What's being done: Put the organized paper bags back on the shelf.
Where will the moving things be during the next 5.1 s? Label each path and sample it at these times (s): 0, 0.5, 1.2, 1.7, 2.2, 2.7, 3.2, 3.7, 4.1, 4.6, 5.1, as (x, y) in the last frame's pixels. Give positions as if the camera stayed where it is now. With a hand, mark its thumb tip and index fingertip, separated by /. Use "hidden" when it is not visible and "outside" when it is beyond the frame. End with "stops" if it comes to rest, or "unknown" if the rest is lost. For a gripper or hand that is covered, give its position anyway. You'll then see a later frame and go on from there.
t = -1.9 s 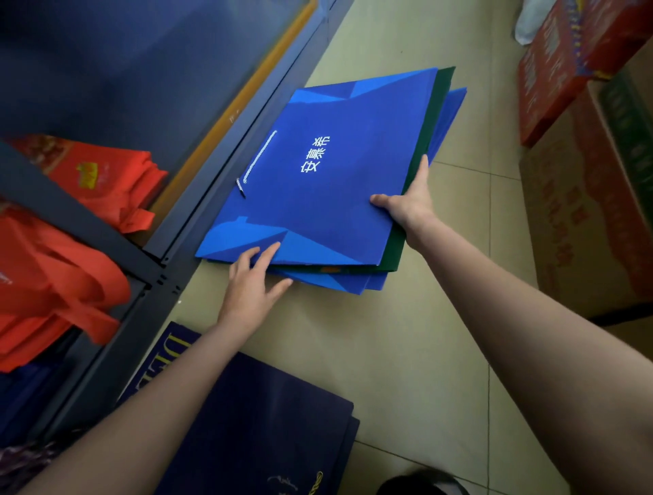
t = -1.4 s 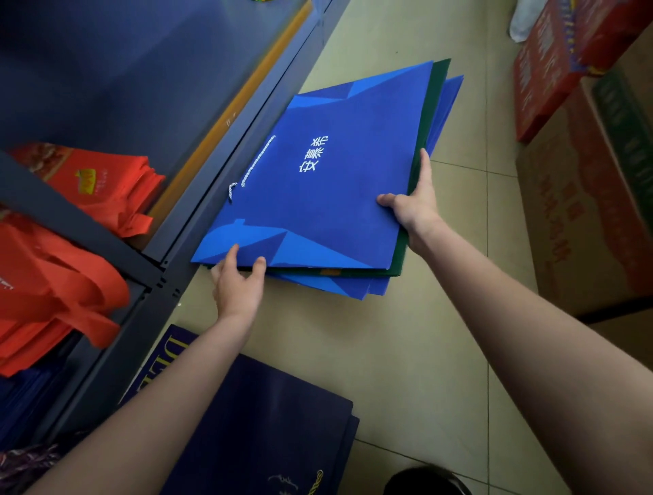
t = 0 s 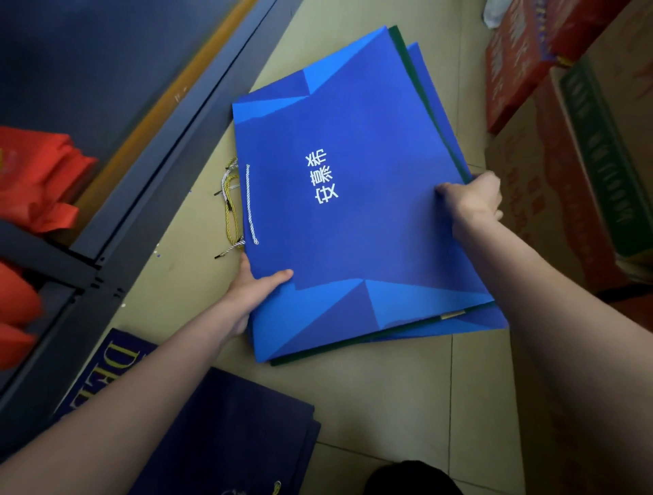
stack of blue paper bags with white Chinese lettering: (352, 199) (384, 151) (244, 114) (278, 164) (292, 157) (329, 167) (327, 168) (332, 168) (349, 164) (325, 88) (276, 137)
left hand: (292, 268)/(267, 248) (282, 232)/(248, 204) (203, 202)/(143, 196) (201, 217)/(172, 196) (199, 176)/(173, 142) (223, 191)/(186, 177) (251, 189)/(219, 174) (274, 161)/(244, 176) (284, 139)/(257, 175) (194, 85)/(199, 127) (221, 199)/(227, 213)
right hand: (443, 180)/(466, 180) (525, 129)/(565, 122) (346, 42)/(377, 31) (354, 171)/(372, 162) (336, 178)/(363, 178) (375, 210)/(402, 192) (355, 200)/(389, 176) (377, 185)/(412, 182) (403, 181)/(423, 191) (411, 107)/(427, 118) (338, 57)/(362, 67)

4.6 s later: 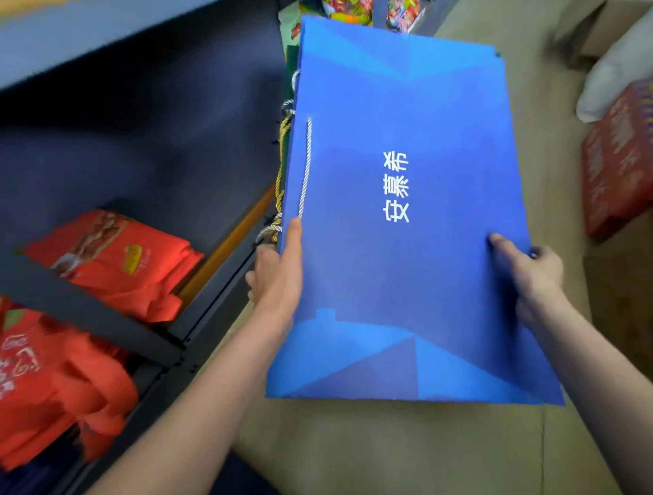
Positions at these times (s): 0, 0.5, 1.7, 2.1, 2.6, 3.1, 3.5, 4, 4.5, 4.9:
stack of blue paper bags with white Chinese lettering: (406, 214) (351, 251) (321, 238) (365, 193) (330, 153) (294, 163) (294, 163) (297, 163) (318, 128) (322, 123)
left hand: (291, 218)/(288, 241) (296, 311)/(299, 319) (285, 264)/(226, 241) (327, 242)/(306, 215) (275, 221)/(294, 179) (254, 232)/(267, 191) (266, 243)/(260, 190) (282, 224)/(261, 192) (249, 216)/(256, 167) (288, 255)/(287, 194)
right hand: (496, 233)/(513, 239) (421, 183)/(443, 185) (411, 333)/(455, 297) (466, 235)/(509, 188) (437, 151)/(441, 138) (348, 237)/(323, 194) (358, 240)/(406, 220) (356, 209)/(398, 237) (390, 138)/(445, 122) (405, 108)/(447, 65)

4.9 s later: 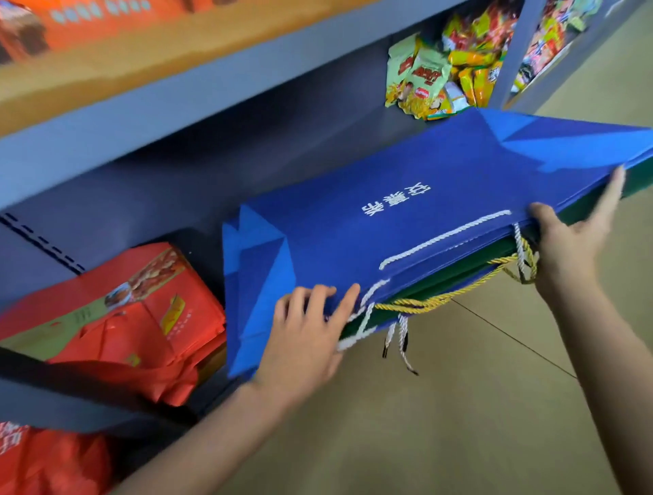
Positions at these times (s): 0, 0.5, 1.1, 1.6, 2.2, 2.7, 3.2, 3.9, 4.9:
stack of blue paper bags with white Chinese lettering: (408, 219) (341, 214) (357, 184) (380, 165) (380, 163) (382, 162) (384, 160) (368, 169) (368, 169)
stack of red tote bags: (92, 342) (92, 342) (92, 342) (92, 342) (92, 342) (92, 342) (92, 342) (91, 367) (140, 336)
left hand: (331, 355)/(346, 286) (357, 302)/(344, 247) (385, 246)/(377, 198) (379, 252)/(336, 208) (375, 241)/(325, 202) (376, 250)/(318, 210) (312, 282)/(280, 226) (239, 366)/(213, 304) outside
right hand: (530, 204)/(617, 159) (416, 182)/(472, 171) (398, 173)/(438, 173) (424, 171)/(451, 161) (401, 168)/(449, 158) (377, 200)/(423, 178) (375, 187)/(418, 163) (190, 255)/(195, 274) outside

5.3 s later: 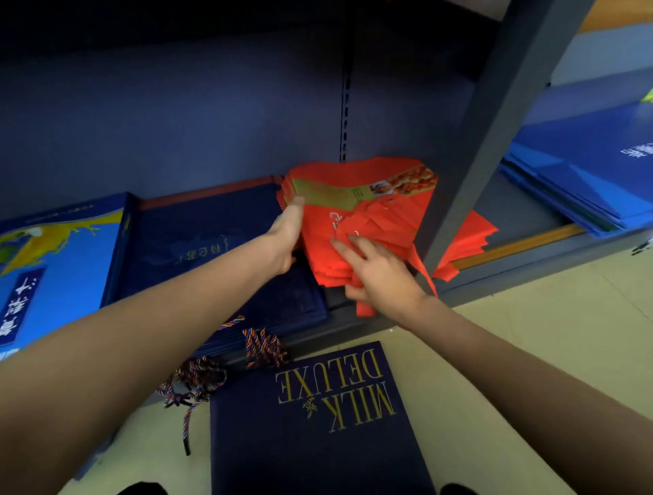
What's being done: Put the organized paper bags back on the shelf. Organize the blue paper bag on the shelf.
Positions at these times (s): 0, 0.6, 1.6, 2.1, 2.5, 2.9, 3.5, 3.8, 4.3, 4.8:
stack of red tote bags: (372, 219) (366, 212) (348, 217) (338, 230) (341, 220) (343, 221) (323, 230) stops
stack of navy Milk Deluxe paper bags: (316, 429) (316, 429) (316, 429) (316, 429) (316, 429) (316, 429) (316, 429) (316, 429) (323, 491) (467, 459)
left hand: (309, 194)/(319, 216) (299, 197)/(317, 204) (297, 225)/(282, 185) (302, 253)/(278, 214) (293, 239)/(275, 198) (295, 232)/(287, 190) (276, 256)/(262, 221) (277, 329)/(298, 301) (300, 456)/(324, 385) (392, 434)/(411, 371)
right hand: (347, 284)/(331, 233) (345, 270)/(325, 233) (299, 284)/(303, 229) (332, 316)/(315, 254) (364, 298)/(316, 248) (358, 288)/(323, 259) (344, 302)/(299, 272) (383, 341)/(389, 298) (371, 434)/(402, 395) (542, 409)/(543, 357)

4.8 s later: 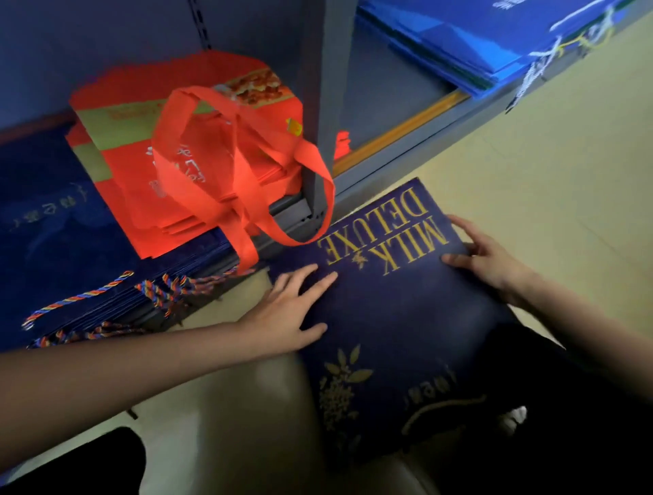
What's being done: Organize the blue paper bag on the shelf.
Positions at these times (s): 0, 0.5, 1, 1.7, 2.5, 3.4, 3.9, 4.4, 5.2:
stack of red tote bags: (199, 153) (199, 153) (199, 153) (199, 153) (199, 153) (199, 153) (199, 153) (220, 143) (238, 134)
stack of navy Milk Deluxe paper bags: (398, 322) (498, 276) (649, 102) (426, 78) (458, 33) outside stops
left hand: (328, 323)/(333, 265) (430, 256)/(391, 240) (491, 112)/(463, 127) (343, 57)/(320, 83) (426, 151)/(360, 97) (335, 194)/(351, 164) (230, 237)/(217, 188) (232, 236)/(175, 192) (256, 205)/(187, 176)
right hand: (444, 261)/(442, 218) (550, 264)/(561, 240) outside (446, 23)/outside (491, 116)/(449, 56) (418, 163)/(375, 124) (315, 209)/(265, 199) (376, 162)/(351, 162) (394, 169)/(367, 170)

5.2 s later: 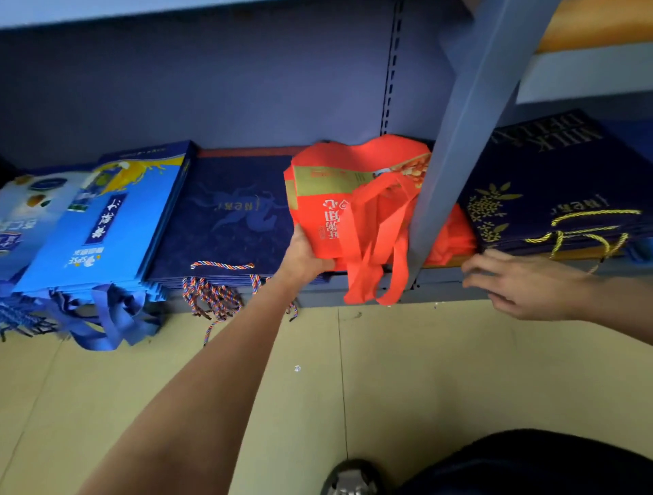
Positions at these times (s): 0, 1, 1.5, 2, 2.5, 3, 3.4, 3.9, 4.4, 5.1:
stack of blue paper bags with white Chinese lettering: (635, 143) (635, 143) (635, 143) (635, 143) (635, 143) (635, 143) (635, 143) outside outside outside
stack of navy Milk Deluxe paper bags: (556, 184) (556, 184) (575, 191) (580, 175) (571, 179) (555, 188) (550, 198) (515, 185) stops
left hand: (348, 264)/(316, 222) (316, 260)/(328, 225) (462, 296)/(489, 261) (532, 261)/(565, 207) (552, 268)/(569, 207) (598, 258)/(565, 206) outside/(650, 174) outside outside outside
right hand: (479, 292)/(454, 280) (487, 263)/(473, 212) (582, 272)/(570, 212) (620, 248)/(632, 185) (622, 255)/(618, 195) outside/(629, 200) outside outside outside outside

